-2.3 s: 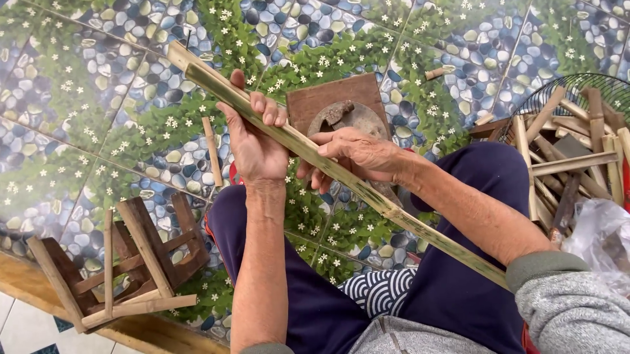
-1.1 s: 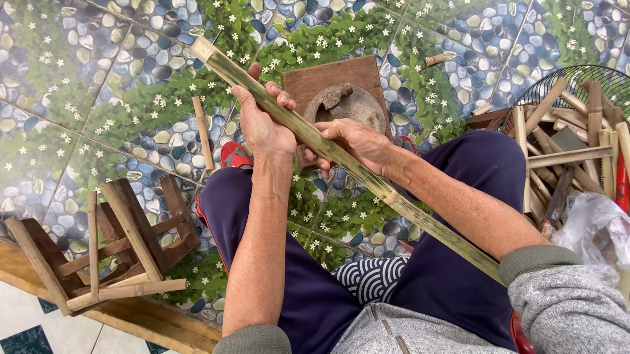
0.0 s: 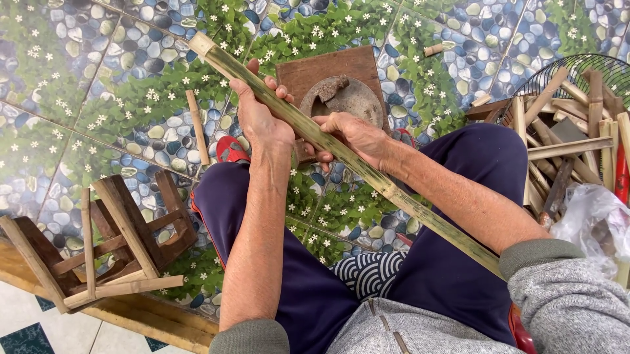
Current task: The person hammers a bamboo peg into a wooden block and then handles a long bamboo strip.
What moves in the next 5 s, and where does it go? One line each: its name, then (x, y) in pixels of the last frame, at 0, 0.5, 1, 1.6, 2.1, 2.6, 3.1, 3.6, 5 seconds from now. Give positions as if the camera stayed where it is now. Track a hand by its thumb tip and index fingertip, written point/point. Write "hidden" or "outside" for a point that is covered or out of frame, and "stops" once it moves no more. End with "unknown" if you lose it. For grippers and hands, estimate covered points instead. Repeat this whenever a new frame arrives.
long green bamboo strips: (352, 160) (357, 163) (357, 161) (356, 160) (360, 160) (361, 156) (363, 153) (365, 157) (360, 160)
left hand: (232, 82)/(255, 61) (234, 81)/(258, 61) (238, 78)/(262, 58) (240, 74)/(264, 56) (244, 73)/(267, 58) (273, 69)/(280, 67) (288, 71)/(292, 65) (285, 77)/(290, 72) (284, 84)/(283, 77)
right hand: (320, 134)/(301, 139) (323, 132)/(304, 136) (326, 131)/(302, 133) (325, 130)/(305, 133) (327, 129)/(305, 132) (328, 124)/(310, 125) (335, 117)/(308, 115) (334, 121)/(313, 123) (326, 120)/(308, 115)

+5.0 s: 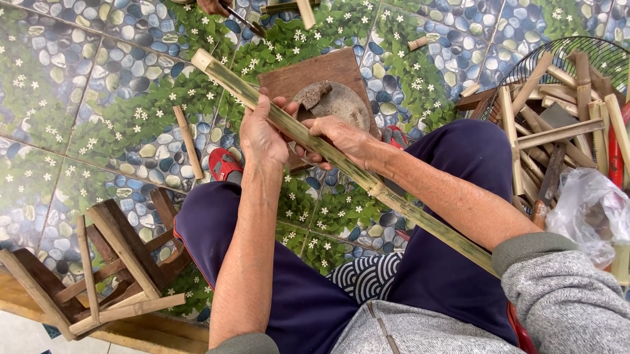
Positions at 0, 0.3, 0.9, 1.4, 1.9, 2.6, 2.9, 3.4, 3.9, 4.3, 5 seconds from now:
long green bamboo strips: (346, 167) (345, 167) (340, 165) (340, 162) (341, 162) (353, 168) (353, 171) (357, 178) stops
left hand: (264, 98)/(263, 90) (262, 98)/(261, 90) (260, 98)/(259, 90) (260, 97)/(258, 90) (263, 97)/(261, 90) (149, 116)/(123, 132) (55, 220)/(47, 239) unknown

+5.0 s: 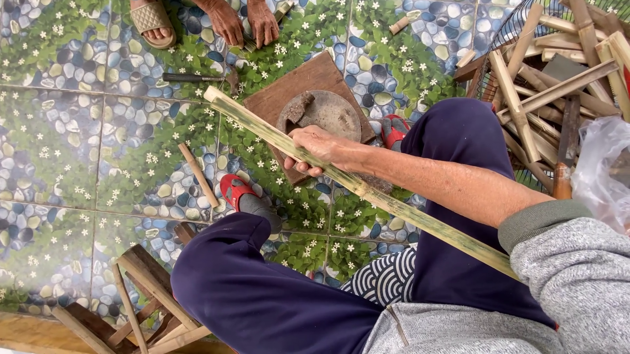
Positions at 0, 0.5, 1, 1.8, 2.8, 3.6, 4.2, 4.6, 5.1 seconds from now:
long green bamboo strips: (356, 186) (355, 185) (358, 183) (357, 180) (350, 166) (358, 176) (362, 175) (366, 176) (367, 171)
right hand: (296, 144)/(282, 143) (295, 146)/(281, 147) (297, 143)/(284, 143) (296, 142)/(280, 142) (306, 134)/(284, 133) (298, 140)/(277, 120) stops

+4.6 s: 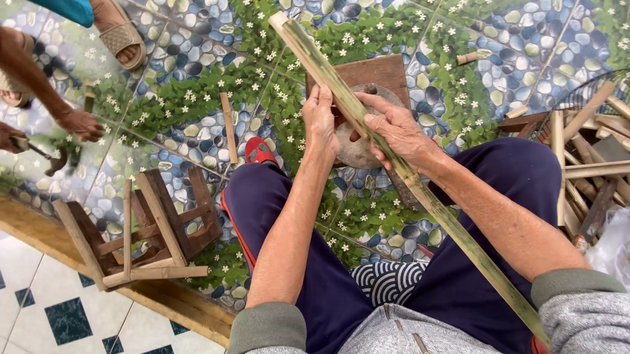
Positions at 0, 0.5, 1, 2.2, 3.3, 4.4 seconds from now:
left hand: (323, 86)/(323, 76) (328, 84)/(330, 76) (329, 85)/(331, 76) (328, 87)/(339, 80) stops

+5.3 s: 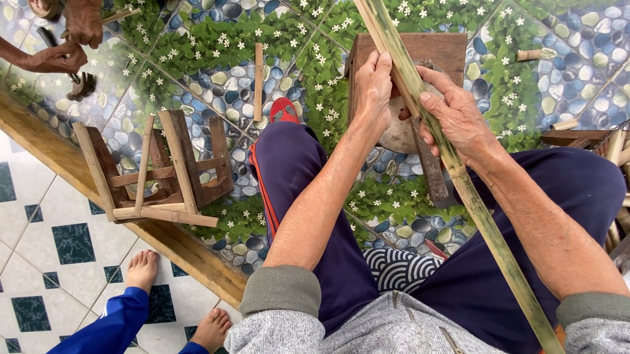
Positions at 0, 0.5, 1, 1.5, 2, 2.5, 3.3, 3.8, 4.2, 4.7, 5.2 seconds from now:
left hand: (383, 55)/(394, 48) (384, 54)/(396, 52) (383, 54)/(395, 51) (383, 54)/(396, 51) (383, 54)/(395, 53) (383, 54)/(395, 51) (385, 58)/(388, 52) (385, 55)/(386, 50) (389, 54)/(388, 49) (391, 56)/(388, 52) (395, 62)/(394, 56)

